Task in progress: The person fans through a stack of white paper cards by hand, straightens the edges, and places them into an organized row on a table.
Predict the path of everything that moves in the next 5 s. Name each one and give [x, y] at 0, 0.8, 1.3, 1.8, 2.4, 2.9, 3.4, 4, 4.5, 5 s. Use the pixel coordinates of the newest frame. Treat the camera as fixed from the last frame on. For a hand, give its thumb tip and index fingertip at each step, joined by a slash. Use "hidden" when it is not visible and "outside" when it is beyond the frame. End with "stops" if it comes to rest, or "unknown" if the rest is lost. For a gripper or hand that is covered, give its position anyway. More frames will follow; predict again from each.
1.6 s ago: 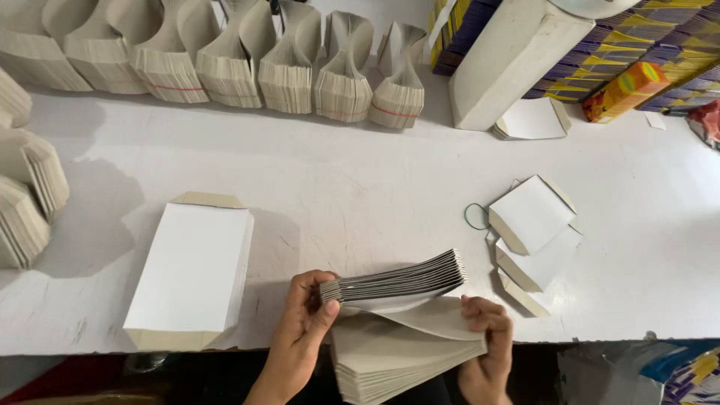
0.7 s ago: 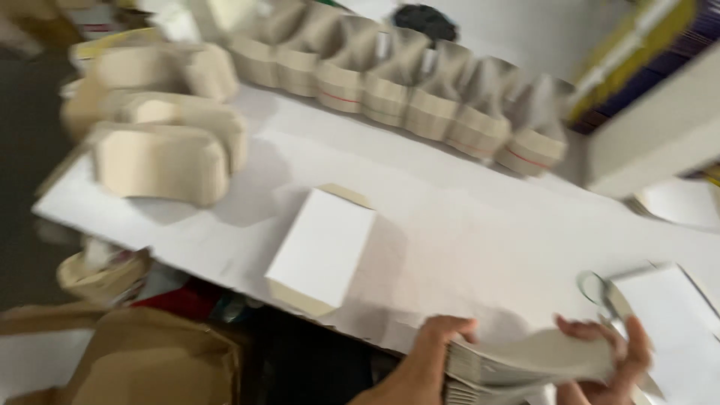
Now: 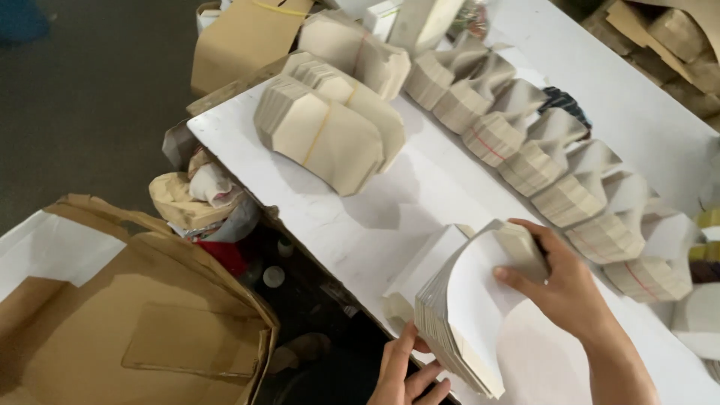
thick stack of white and beige cards: [478, 301] [420, 344] [514, 335] [514, 317] [510, 353] [508, 337] [512, 333] [520, 327] [600, 373] [643, 389]
left hand: [434, 363]/[416, 323] [386, 352]/[355, 315] [458, 344]/[443, 287] [481, 345]/[459, 246] [474, 354]/[475, 270] [475, 335]/[465, 279] [477, 335]/[460, 274] [533, 386]/[482, 287] [602, 394]/[557, 329] [615, 403]/[568, 332]
right hand: [501, 268]/[521, 219] [443, 341]/[461, 292] [518, 356]/[562, 327] [512, 389]/[575, 320] [517, 390]/[578, 316] [520, 366]/[573, 312] [610, 386]/[570, 315] [604, 292]/[556, 282] [594, 300]/[560, 299] [643, 344]/[600, 302]

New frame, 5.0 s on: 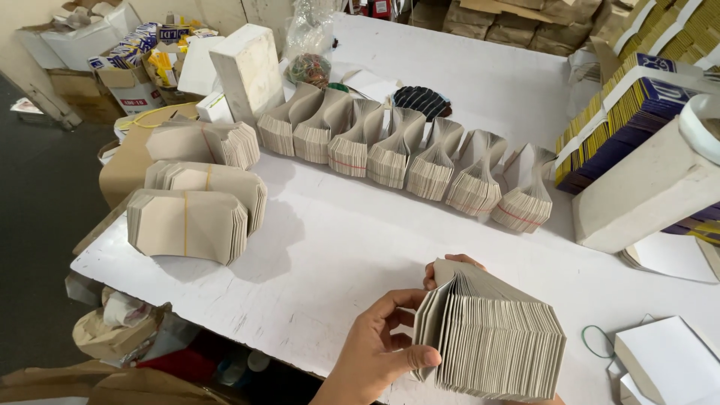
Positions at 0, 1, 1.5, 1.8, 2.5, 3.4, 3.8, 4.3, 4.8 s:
left hand: [433, 355]/[429, 302] [464, 385]/[439, 340] [461, 378]/[439, 342] [461, 370]/[437, 339] [477, 383]/[447, 353] [473, 378]/[446, 348] [465, 361]/[445, 333] [486, 387]/[452, 355] [479, 386]/[451, 353]
right hand: [466, 288]/[452, 262] [480, 275]/[448, 256] [465, 294]/[453, 261] [459, 302]/[453, 259] [475, 268]/[448, 266] [444, 311]/[453, 256] [449, 315]/[458, 258] [472, 282]/[453, 263] [443, 314]/[456, 260]

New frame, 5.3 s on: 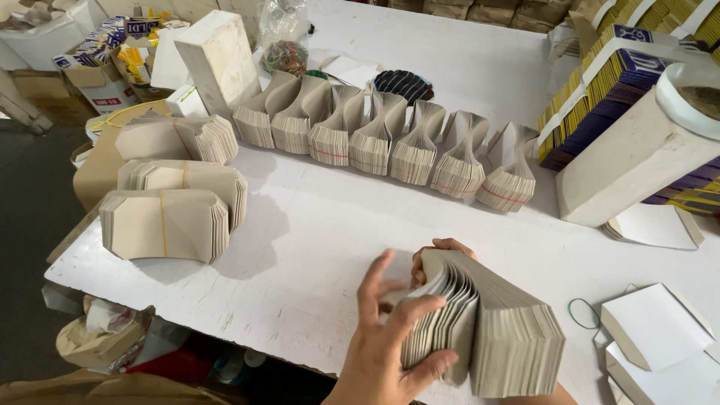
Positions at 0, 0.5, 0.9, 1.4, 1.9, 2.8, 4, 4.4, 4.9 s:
left hand: [458, 360]/[438, 307] [476, 377]/[434, 347] [472, 376]/[440, 349] [473, 379]/[439, 348] [468, 364]/[441, 324] [477, 382]/[442, 350] [482, 385]/[439, 360] [482, 384]/[438, 363] [465, 365]/[448, 319]
right hand: [468, 272]/[444, 246] [452, 275]/[441, 249] [453, 262]/[440, 251] [456, 262]/[441, 252] [444, 271]/[440, 247] [459, 251]/[430, 252] [434, 245]/[416, 269] [432, 249]/[415, 275] [451, 245]/[428, 256]

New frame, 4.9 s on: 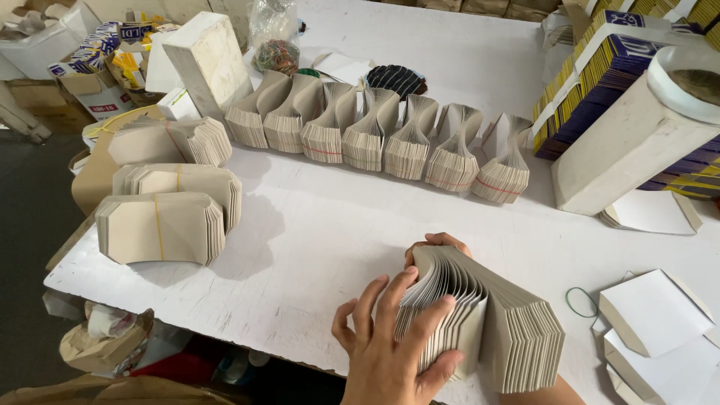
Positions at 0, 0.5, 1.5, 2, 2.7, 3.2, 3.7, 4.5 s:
thick stack of white and beige cards: [475, 317] [459, 318] [461, 316] [456, 318] [456, 319] [455, 318] [453, 317] [441, 316]
left hand: [460, 354]/[443, 310] [481, 378]/[445, 352] [467, 364]/[439, 349] [486, 376]/[449, 357] [484, 375]/[446, 354] [486, 372]/[443, 351] [481, 371]/[444, 355] [491, 383]/[447, 365]
right hand: [445, 236]/[423, 248] [426, 238]/[408, 262] [436, 236]/[417, 255] [427, 237]/[409, 260] [427, 237]/[409, 263] [427, 237]/[411, 262] [426, 237]/[407, 258] [423, 238]/[404, 263]

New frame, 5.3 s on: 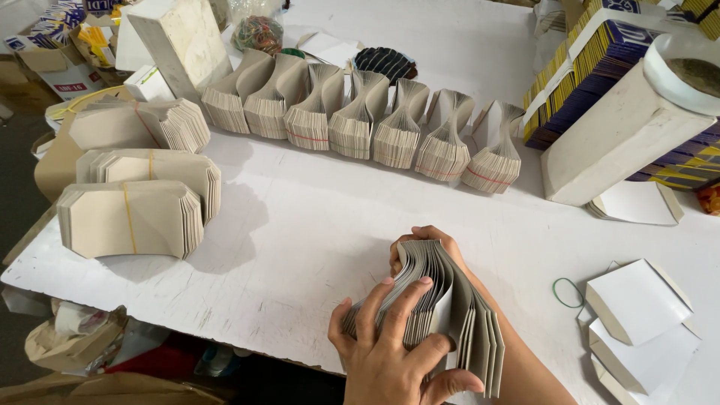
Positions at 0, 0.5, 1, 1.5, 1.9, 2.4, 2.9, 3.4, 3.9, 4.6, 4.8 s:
thick stack of white and beige cards: [433, 309] [431, 310] [429, 310] [433, 308] [428, 307] [371, 292] [338, 267] [364, 305] [373, 298] [370, 316] [365, 307]
single white card with beige flaps: hidden hidden hidden [489, 336] [480, 335] [381, 320] [381, 313] [489, 264] stops
left hand: [478, 382]/[437, 355] [482, 380]/[441, 351] [479, 378]/[441, 349] [464, 366]/[432, 357] [444, 357]/[421, 357] [368, 328]/[292, 261] [333, 300]/[272, 272] [339, 331]/[300, 276] [349, 338]/[298, 276] [352, 341]/[308, 288] [387, 380]/[297, 293]
right hand: [414, 229]/[395, 256] [414, 230]/[394, 256] [414, 229]/[395, 254] [415, 229]/[397, 255] [415, 228]/[395, 254] [439, 234]/[409, 237] [425, 234]/[415, 219] [478, 270]/[430, 235] [474, 305]/[422, 259] [456, 292]/[408, 267] [434, 212]/[385, 239]

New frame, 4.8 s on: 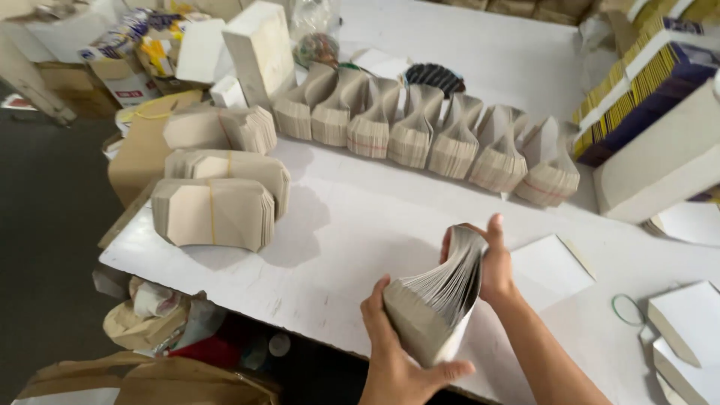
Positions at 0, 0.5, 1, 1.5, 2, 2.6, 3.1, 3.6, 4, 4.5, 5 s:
thick stack of white and beige cards: [436, 298] [507, 287] [504, 288] [509, 285] [514, 287] [508, 285] [510, 285] [507, 285] [509, 286] [505, 287] [496, 294]
left hand: [469, 363]/[380, 279] [483, 323]/[450, 259] [483, 307]/[453, 261] [485, 309]/[451, 253] [475, 310]/[447, 247] [455, 303]/[467, 290] [503, 328]/[468, 292] [494, 323]/[462, 292] [493, 323]/[460, 293] [492, 324]/[458, 294] [487, 327]/[451, 301]
right hand: [500, 214]/[448, 239] [464, 210]/[436, 240] [458, 215]/[434, 246] [486, 228]/[450, 220] [485, 259]/[462, 215] [500, 227]/[452, 220] [515, 256]/[468, 218] [508, 241]/[460, 221] [513, 254]/[466, 216] [504, 243]/[458, 218] [465, 219]/[441, 247]

